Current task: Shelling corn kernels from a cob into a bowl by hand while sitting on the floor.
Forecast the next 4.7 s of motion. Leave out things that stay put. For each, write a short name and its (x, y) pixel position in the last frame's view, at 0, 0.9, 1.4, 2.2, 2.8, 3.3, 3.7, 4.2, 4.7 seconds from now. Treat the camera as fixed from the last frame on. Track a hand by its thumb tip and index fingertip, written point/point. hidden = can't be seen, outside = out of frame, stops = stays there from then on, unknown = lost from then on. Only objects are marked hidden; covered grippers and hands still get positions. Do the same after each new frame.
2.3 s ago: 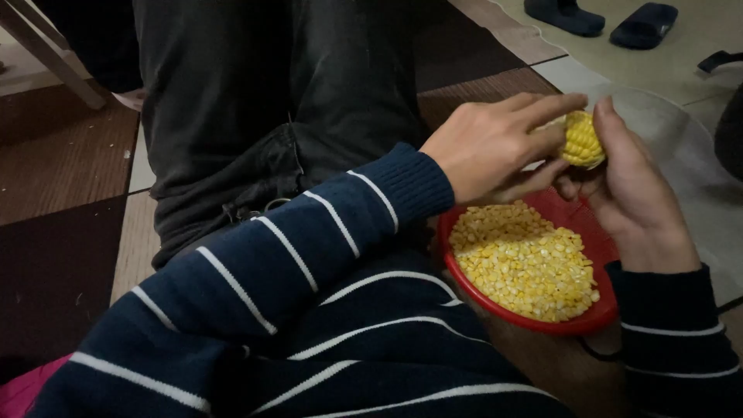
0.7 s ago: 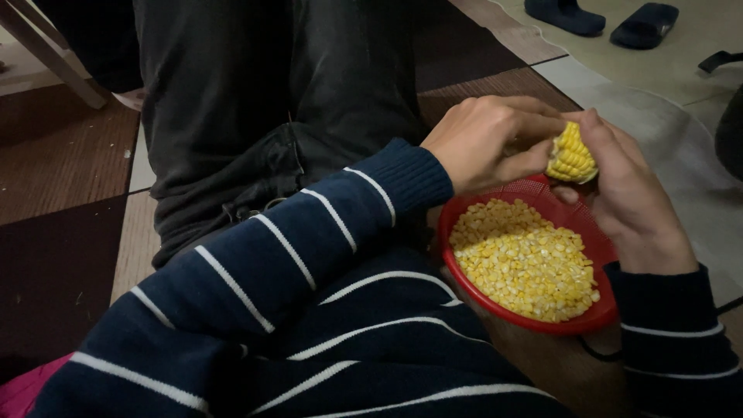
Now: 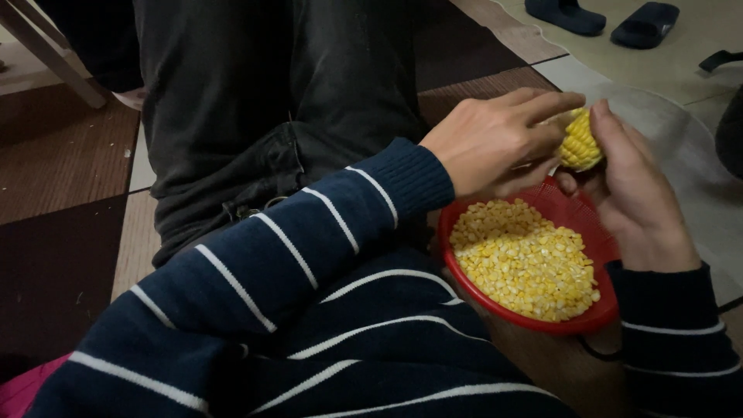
partly shelled yellow corn cob: (569, 138) (559, 148) (560, 149) (570, 143) (556, 150) (559, 153) (564, 154) (562, 157) (567, 149)
left hand: (546, 154)/(551, 133) (556, 159)/(549, 121) (543, 153)/(548, 124) (552, 161)/(546, 140) (553, 158)/(542, 130) (541, 153)/(547, 130) (546, 151)/(558, 133) (539, 162)/(554, 145) (546, 172)/(541, 158)
right hand: (598, 104)/(563, 114) (595, 107)/(547, 126) (593, 110)/(546, 127) (611, 97)/(563, 120) (594, 110)/(549, 132) (593, 111)/(547, 131) (601, 106)/(558, 130) (592, 111)/(549, 130) (598, 104)/(558, 127)

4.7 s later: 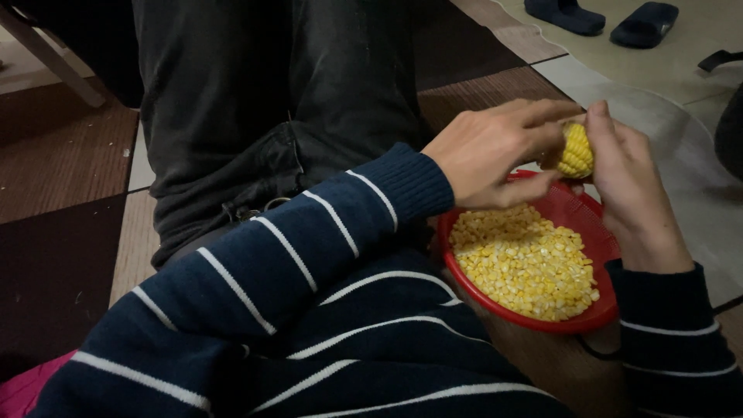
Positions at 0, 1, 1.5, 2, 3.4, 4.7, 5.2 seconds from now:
partly shelled yellow corn cob: (567, 149) (557, 156) (563, 160) (586, 155) (556, 180) (554, 176) (559, 171)
left hand: (546, 172)/(541, 158) (539, 152)/(548, 126) (534, 156)/(555, 136) (542, 171)/(562, 156) (555, 175)/(545, 158) (560, 176)/(544, 160) (567, 165)/(552, 153)
right hand: (598, 104)/(558, 127) (583, 124)/(557, 132) (590, 113)/(555, 143) unknown

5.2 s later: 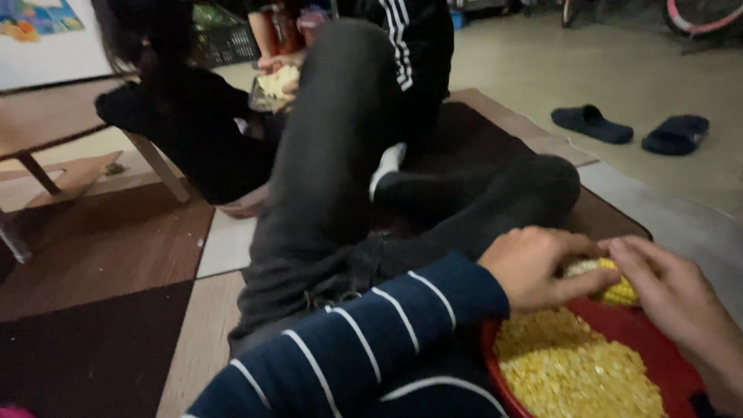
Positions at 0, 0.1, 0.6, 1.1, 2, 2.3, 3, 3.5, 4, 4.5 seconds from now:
partly shelled yellow corn cob: (602, 280) (601, 277) (615, 279) (623, 282) (616, 285) (611, 271) (615, 273) (613, 273) (611, 275) (627, 284)
left hand: (607, 280)/(593, 264) (606, 278)/(589, 261) (619, 280)/(610, 268) (620, 281)/(604, 276) (621, 290)/(620, 264) (608, 275)/(601, 249) (625, 288)/(603, 258) (626, 293)/(598, 267) (613, 285)/(598, 259) (609, 290)/(608, 264)
right hand: (620, 252)/(602, 255) (618, 253)/(603, 255) (630, 243)/(603, 252) (632, 238)/(605, 249) (637, 234)/(595, 253) (645, 236)/(601, 250) (644, 246)/(615, 244) (640, 247)/(612, 244) (636, 245)/(606, 243) (649, 251)/(617, 251)

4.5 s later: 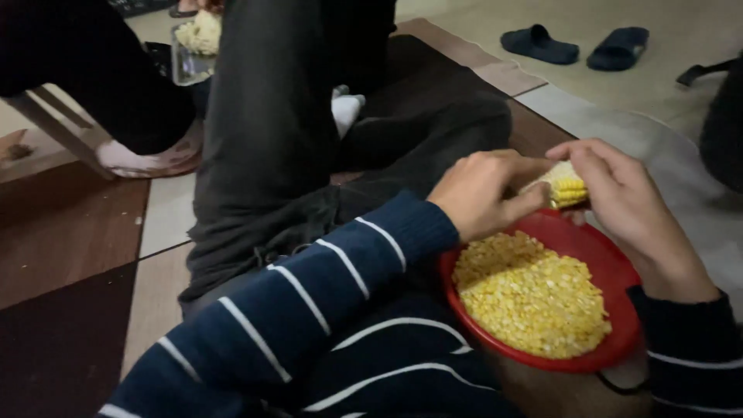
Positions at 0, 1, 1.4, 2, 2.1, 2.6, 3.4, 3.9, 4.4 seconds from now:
partly shelled yellow corn cob: (557, 186) (545, 175) (544, 176) (541, 177) (540, 177) (550, 176) (557, 168) (547, 176) (547, 180)
left hand: (540, 192)/(540, 168) (542, 185)/(533, 156) (536, 187)/(533, 155) (532, 193)/(529, 155) (532, 193)/(528, 156) (529, 183)/(536, 156) (526, 184)/(524, 171) (544, 194)/(540, 158) (532, 199)/(535, 168)
right hand: (578, 151)/(550, 157) (573, 149)/(549, 149) (570, 153)/(547, 152) (564, 155)/(543, 156) (564, 155)/(543, 156) (572, 149)/(549, 149) (581, 141)/(559, 144) (571, 146)/(546, 152) (569, 149)/(543, 155)

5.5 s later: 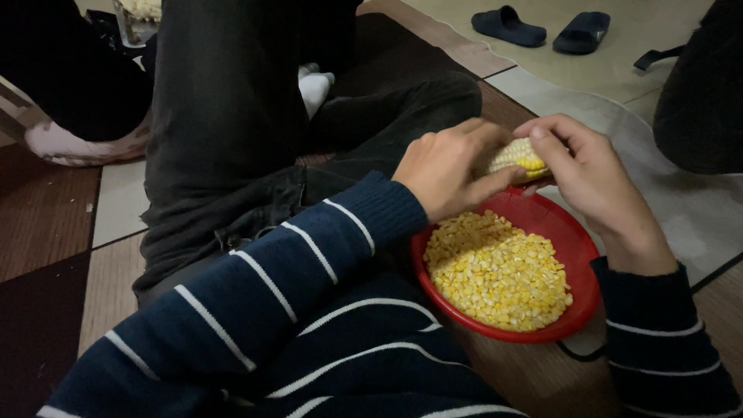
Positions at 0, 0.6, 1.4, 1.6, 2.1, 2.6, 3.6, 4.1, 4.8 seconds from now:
partly shelled yellow corn cob: (518, 159) (520, 161) (535, 156) (534, 160) (517, 151) stops
left hand: (516, 170)/(504, 136) (501, 171)/(503, 149) (509, 175)/(514, 155) (515, 186)/(531, 122) (511, 153)/(508, 135) (518, 188)/(512, 131) (519, 177)/(501, 150) (507, 176)/(502, 150) (502, 180)/(506, 143)
right hand: (538, 134)/(516, 135) (533, 138)/(515, 139) (553, 119)/(532, 129) (559, 115)/(533, 129) (550, 117)/(524, 144) (558, 110)/(526, 141) (532, 126)/(525, 149) (535, 123)/(525, 150) (538, 121)/(524, 140)

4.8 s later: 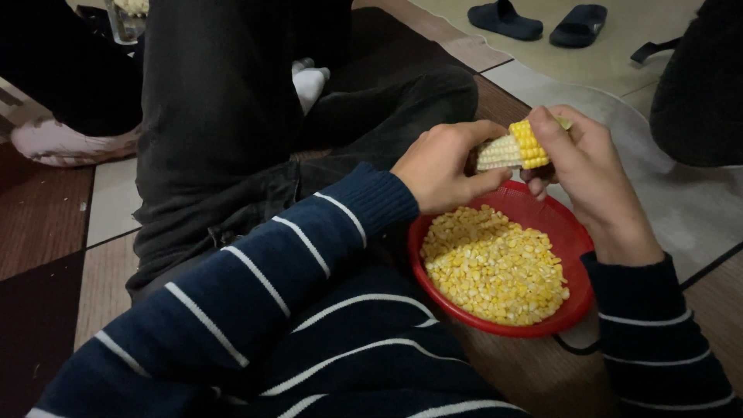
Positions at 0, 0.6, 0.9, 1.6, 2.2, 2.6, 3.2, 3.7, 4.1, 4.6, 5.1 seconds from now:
left hand: (499, 175)/(503, 137) (513, 174)/(492, 151) (503, 174)/(490, 151) (515, 164)/(491, 144) (503, 165)/(493, 145) (497, 160)/(499, 142) (513, 158)/(494, 140) (498, 162)/(494, 135) (493, 164)/(497, 136) (506, 165)/(501, 140) (493, 171)/(498, 139)
right hand: (536, 115)/(522, 134) (524, 122)/(507, 140) (523, 122)/(503, 140) (524, 123)/(502, 135) (527, 122)/(501, 137) (536, 116)/(505, 131) (527, 123)/(500, 130) (528, 122)/(499, 128) (529, 124)/(502, 127) (524, 138)/(499, 129) (524, 130)/(500, 133)

